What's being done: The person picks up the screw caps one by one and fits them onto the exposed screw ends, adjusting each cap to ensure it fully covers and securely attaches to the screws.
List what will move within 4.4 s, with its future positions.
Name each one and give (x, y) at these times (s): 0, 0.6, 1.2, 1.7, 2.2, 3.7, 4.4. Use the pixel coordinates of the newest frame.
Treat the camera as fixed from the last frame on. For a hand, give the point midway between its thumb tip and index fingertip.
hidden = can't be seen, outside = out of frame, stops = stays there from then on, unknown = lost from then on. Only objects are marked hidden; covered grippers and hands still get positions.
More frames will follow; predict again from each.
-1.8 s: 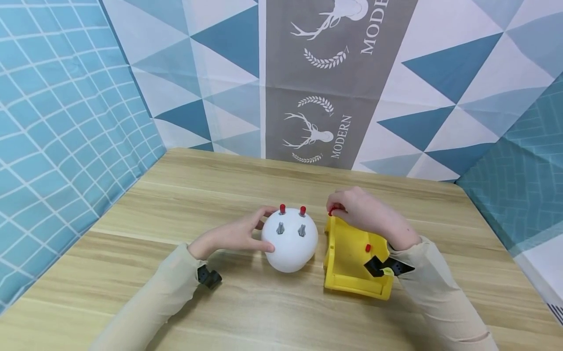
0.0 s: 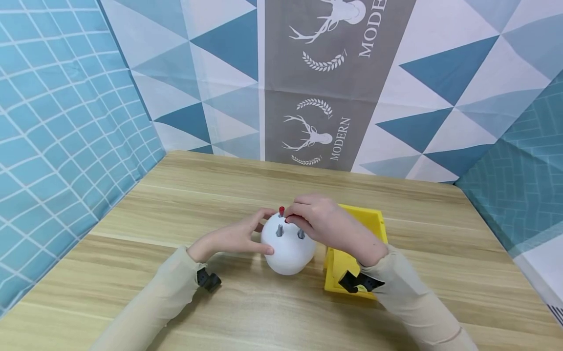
right hand: (282, 224) (276, 227) (273, 228) (274, 228) (274, 232) (281, 229) (301, 232)

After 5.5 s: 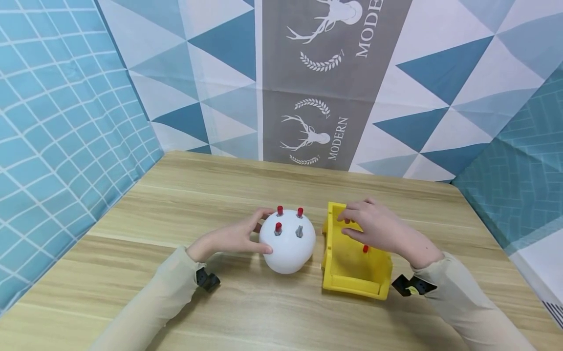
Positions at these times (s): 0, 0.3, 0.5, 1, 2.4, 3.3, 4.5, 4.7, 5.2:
small red screw cap: (365, 249) (365, 249) (365, 249) hidden hidden (350, 239) (324, 221) (320, 219) (305, 222)
right hand: (337, 231) (345, 235) (350, 239) (359, 247) (359, 242) (350, 241) (319, 223) (315, 222) (300, 226)

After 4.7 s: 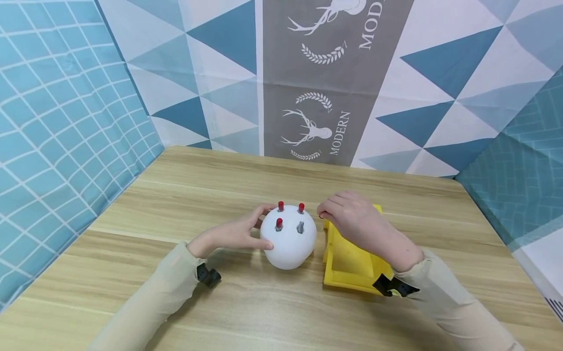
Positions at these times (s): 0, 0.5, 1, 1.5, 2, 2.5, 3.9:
small red screw cap: (321, 215) (306, 219) (301, 220) (300, 221) hidden hidden hidden
right hand: (317, 219) (301, 223) (296, 225) (295, 226) (294, 227) stops

